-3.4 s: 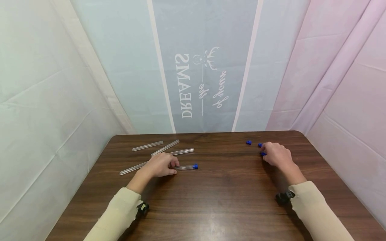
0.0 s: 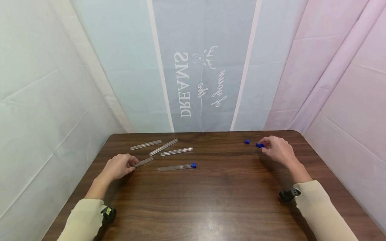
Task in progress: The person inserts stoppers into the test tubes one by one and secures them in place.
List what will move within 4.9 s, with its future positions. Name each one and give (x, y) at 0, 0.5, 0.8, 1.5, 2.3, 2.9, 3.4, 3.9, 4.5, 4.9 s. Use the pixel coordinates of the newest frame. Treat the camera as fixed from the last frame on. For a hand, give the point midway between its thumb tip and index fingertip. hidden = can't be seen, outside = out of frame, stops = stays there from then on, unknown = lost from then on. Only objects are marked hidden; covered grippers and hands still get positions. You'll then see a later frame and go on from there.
clear test tube: (137, 165) (137, 165) (136, 164) (137, 158) (137, 153) (140, 150) (146, 149) (150, 148) (155, 148) (159, 149)
blue stopper: (261, 145) (261, 145) (261, 142) (263, 136) (266, 129) (266, 126) (261, 127) (258, 130) (254, 132) (250, 132)
left hand: (136, 168) (136, 168) (136, 167) (138, 161) (137, 156) (141, 151) (147, 150) (151, 151) (157, 150) (160, 150)
right hand: (265, 147) (265, 147) (265, 144) (267, 137) (270, 130) (269, 127) (266, 129) (262, 132) (258, 133) (253, 134)

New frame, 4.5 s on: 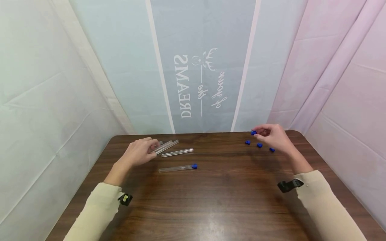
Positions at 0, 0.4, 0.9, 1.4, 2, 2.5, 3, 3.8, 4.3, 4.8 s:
clear test tube: (156, 149) (160, 150) (164, 150) (169, 149) (176, 149) (181, 149) (187, 148) (192, 148) (193, 149) (196, 149)
blue stopper: (254, 133) (251, 133) (247, 135) (243, 134) (238, 136) (232, 136) (226, 136) (223, 139) (219, 142) (216, 144)
left hand: (157, 151) (161, 151) (166, 151) (170, 151) (178, 150) (184, 151) (190, 149) (197, 149) (197, 150) (199, 151)
right hand: (258, 134) (254, 135) (251, 136) (246, 136) (241, 137) (236, 138) (230, 138) (226, 141) (222, 143) (220, 145)

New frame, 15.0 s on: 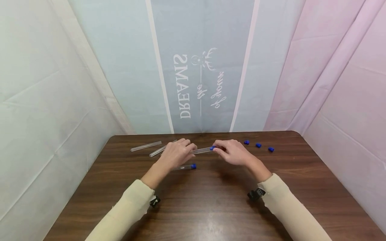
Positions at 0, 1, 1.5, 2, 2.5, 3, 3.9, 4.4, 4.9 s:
clear test tube: (195, 152) (190, 152) (181, 152) (175, 151) (173, 148) (173, 149) (174, 158) (174, 160) (174, 161)
blue stopper: (212, 148) (207, 149) (198, 149) (191, 147) (189, 143) (189, 144) (191, 154) (191, 158) (190, 159)
left hand: (198, 153) (190, 153) (180, 154) (174, 153) (172, 150) (172, 151) (175, 160) (175, 162) (176, 163)
right hand: (217, 152) (227, 149) (241, 144) (248, 141) (251, 136) (251, 136) (250, 143) stops

